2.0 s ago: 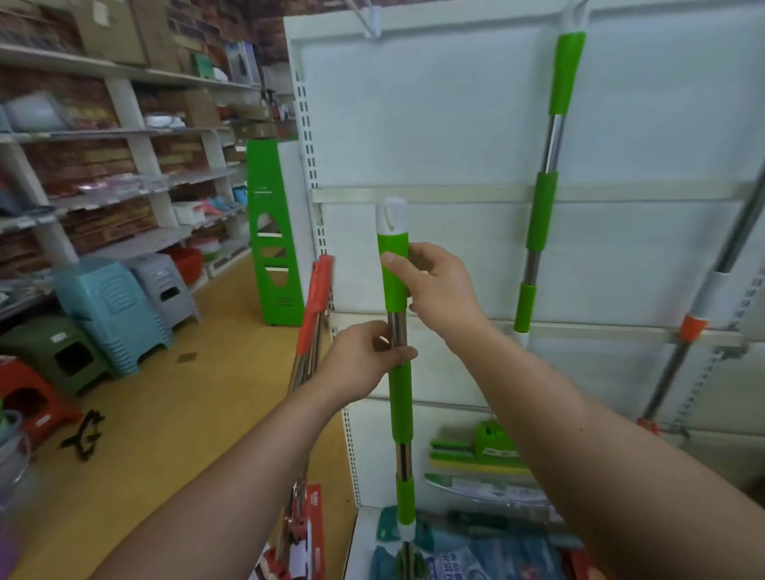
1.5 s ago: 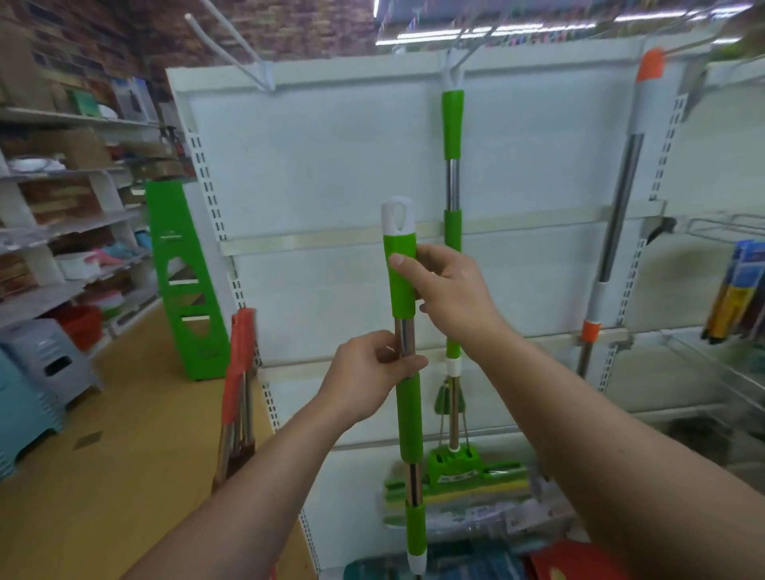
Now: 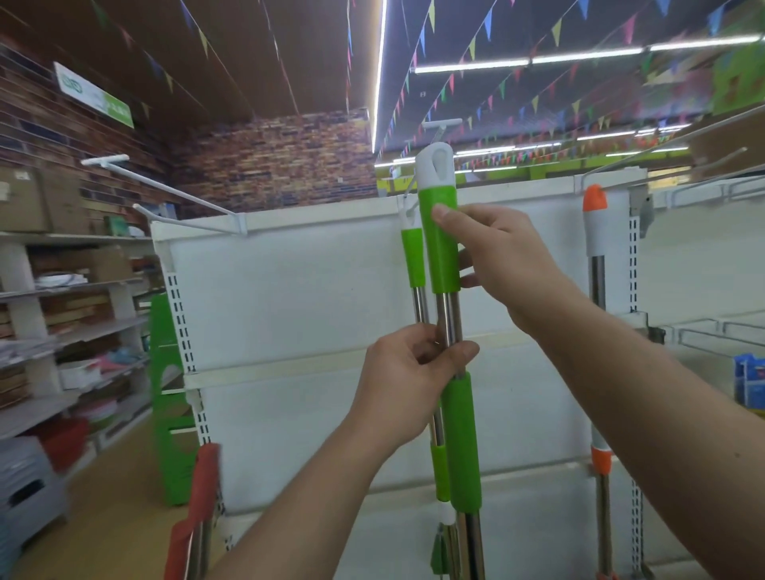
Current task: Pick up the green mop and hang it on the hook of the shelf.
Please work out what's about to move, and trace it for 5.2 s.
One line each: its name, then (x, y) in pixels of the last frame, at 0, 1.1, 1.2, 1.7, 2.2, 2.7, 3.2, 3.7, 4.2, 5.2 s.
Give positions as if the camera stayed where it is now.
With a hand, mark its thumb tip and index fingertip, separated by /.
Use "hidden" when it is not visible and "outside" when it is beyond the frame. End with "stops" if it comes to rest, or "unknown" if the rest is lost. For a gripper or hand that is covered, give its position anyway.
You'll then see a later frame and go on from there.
green sponge mop: (460, 442) (456, 424) (458, 423) (449, 420) (436, 398) (434, 390) (430, 391) (428, 397) (426, 412) outside
left hand: (471, 342)/(460, 352) (462, 333)/(460, 340) (460, 332)/(459, 341) (455, 333)/(451, 344) (441, 324)/(437, 334) (439, 320)/(434, 334) (438, 319)/(429, 332) (435, 324)/(429, 333) (437, 384)/(426, 365) outside
right hand: (433, 204)/(427, 236) (434, 214)/(428, 240) (431, 217)/(427, 244) (426, 233)/(429, 261) (417, 237)/(418, 262) (412, 240)/(419, 251) (410, 243)/(421, 258) (412, 270)/(426, 283) (434, 359)/(437, 351) (340, 527)/(342, 535)

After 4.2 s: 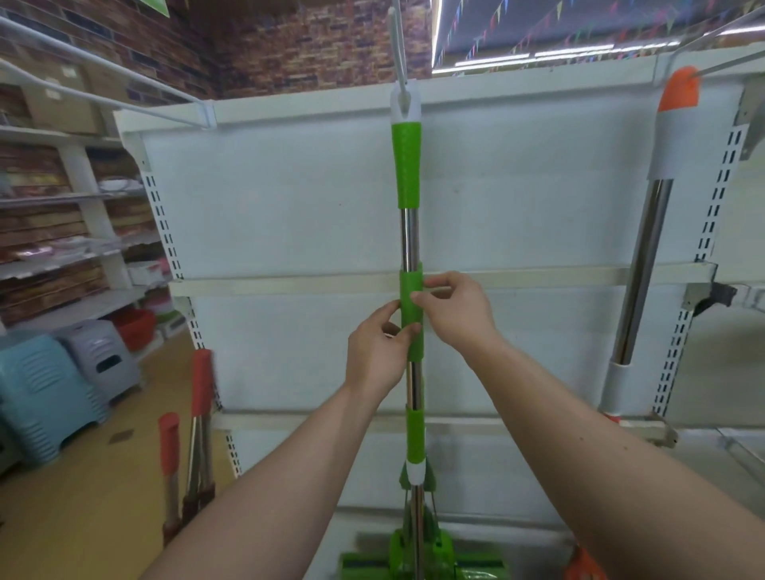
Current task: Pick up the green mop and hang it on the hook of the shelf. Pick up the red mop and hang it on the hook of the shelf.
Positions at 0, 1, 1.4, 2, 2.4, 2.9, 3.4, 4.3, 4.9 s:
green sponge mop: (414, 347) (356, 508) stops
red mop with steel pole: (171, 514) (171, 514) (171, 514) (171, 514) (170, 517) (150, 500) (116, 511) (12, 541) outside
left hand: (416, 320)/(409, 298) (236, 497)/(229, 490) (130, 518)/(128, 514) (106, 479)/(103, 476) (129, 473)/(143, 462) (124, 479)/(139, 464) (97, 477)/(107, 471) (3, 479)/(13, 466) outside
right hand: (416, 292)/(424, 283) (300, 444)/(302, 451) (199, 469)/(208, 471) (143, 457)/(175, 443) (142, 449)/(157, 448) (101, 421)/(107, 427) (64, 411)/(83, 414) outside outside

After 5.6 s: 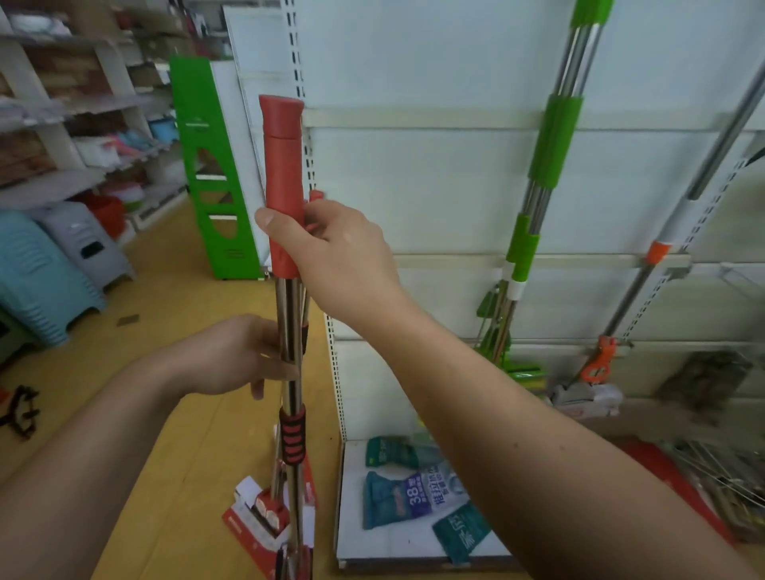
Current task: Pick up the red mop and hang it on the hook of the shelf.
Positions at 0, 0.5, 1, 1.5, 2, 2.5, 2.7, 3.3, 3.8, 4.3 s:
red mop with steel pole: (293, 435) (403, 438) (466, 411) (489, 358) (447, 315) (407, 254) (394, 237) (383, 225) (387, 220) (383, 217)
left hand: (300, 369)/(304, 366) (395, 360)/(396, 363) (473, 300)/(468, 295) (507, 244)/(499, 241) (469, 179)/(444, 186) (429, 140)/(403, 153) (418, 137)/(392, 151) (406, 135)/(389, 146) (405, 129)/(392, 139) (400, 125)/(390, 135)
right hand: (259, 203)/(278, 240) (387, 158)/(399, 199) outside/(491, 99) outside outside outside outside outside outside outside/(374, 16)

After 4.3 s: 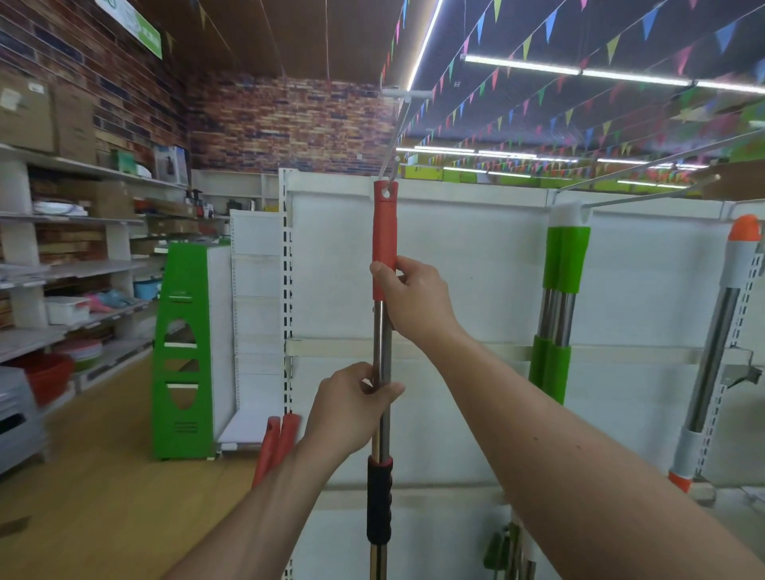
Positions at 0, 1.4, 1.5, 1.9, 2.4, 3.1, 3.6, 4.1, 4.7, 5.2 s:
red mop with steel pole: (379, 490) (364, 464) stops
red mop with steel pole: (265, 452) (265, 452) (265, 452) (265, 452) (265, 452) (265, 452) outside outside outside outside
left hand: (399, 378)/(388, 386) (375, 421)/(367, 415) (377, 445)/(364, 429) (343, 574)/(319, 559) outside (207, 550)/(200, 549) (252, 520)/(249, 507) (228, 534)/(228, 534) outside outside
right hand: (378, 261)/(375, 283) (395, 395)/(402, 387) (398, 420)/(406, 411) (393, 545)/(394, 536) outside (227, 512)/(242, 510) (245, 490)/(252, 491) (215, 487)/(234, 479) (133, 525)/(155, 518) (34, 559)/(62, 546)

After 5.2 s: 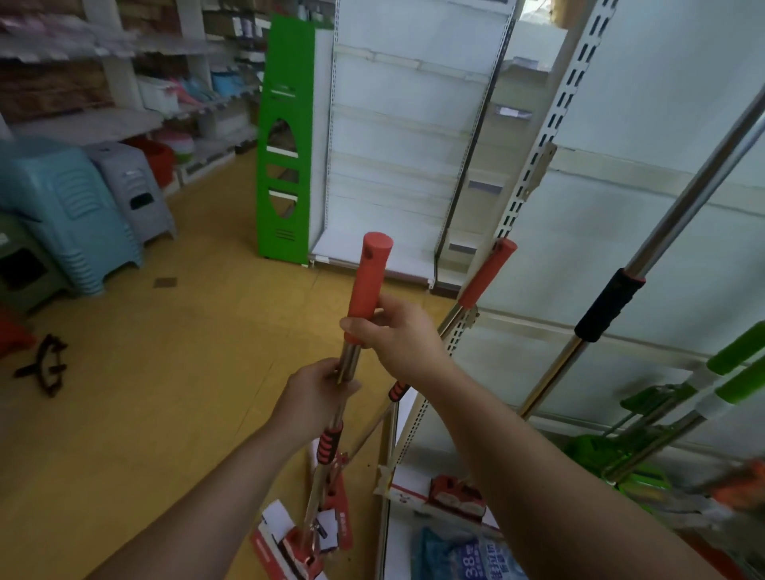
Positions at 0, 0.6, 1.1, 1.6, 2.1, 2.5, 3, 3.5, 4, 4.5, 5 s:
red mop with steel pole: (327, 445) outside outside outside outside outside outside (762, 389) (692, 347) (654, 323) (635, 314)
left hand: (359, 380)/(358, 376) (500, 429)/(501, 407) (704, 507)/(708, 469) outside outside outside outside outside outside outside/(740, 181) outside/(719, 182)
right hand: (345, 317)/(353, 312) (557, 306)/(546, 295) outside outside unknown

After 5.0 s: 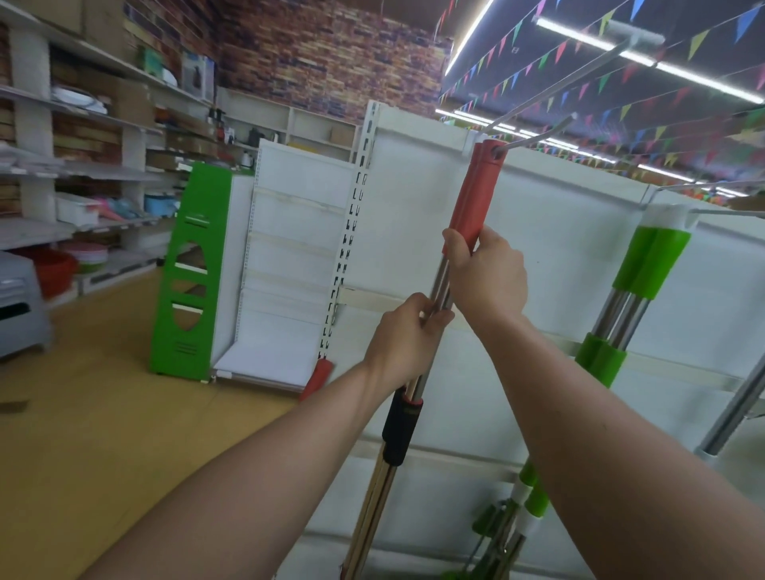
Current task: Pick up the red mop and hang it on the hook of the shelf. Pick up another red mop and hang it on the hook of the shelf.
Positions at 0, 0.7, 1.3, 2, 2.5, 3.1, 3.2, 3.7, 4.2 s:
red mop with steel pole: (317, 379) (317, 379) (317, 379) (317, 379) (317, 379) (258, 445) (255, 445) (228, 455) (165, 523)
left hand: (449, 303)/(436, 319) (416, 372)/(413, 376) (307, 543)/(298, 536) (248, 469)/(244, 469) (262, 439)/(261, 438) (282, 436)/(286, 412) (277, 434)/(284, 411) (258, 437)/(264, 428) (243, 473)/(244, 473)
right hand: (454, 226)/(458, 246) (451, 300)/(450, 288) (386, 482)/(380, 485) (271, 430)/(270, 443) (284, 405)/(313, 404) (291, 384)/(309, 391) (289, 384)/(305, 390) (252, 400)/(264, 401) (236, 418)/(249, 422)

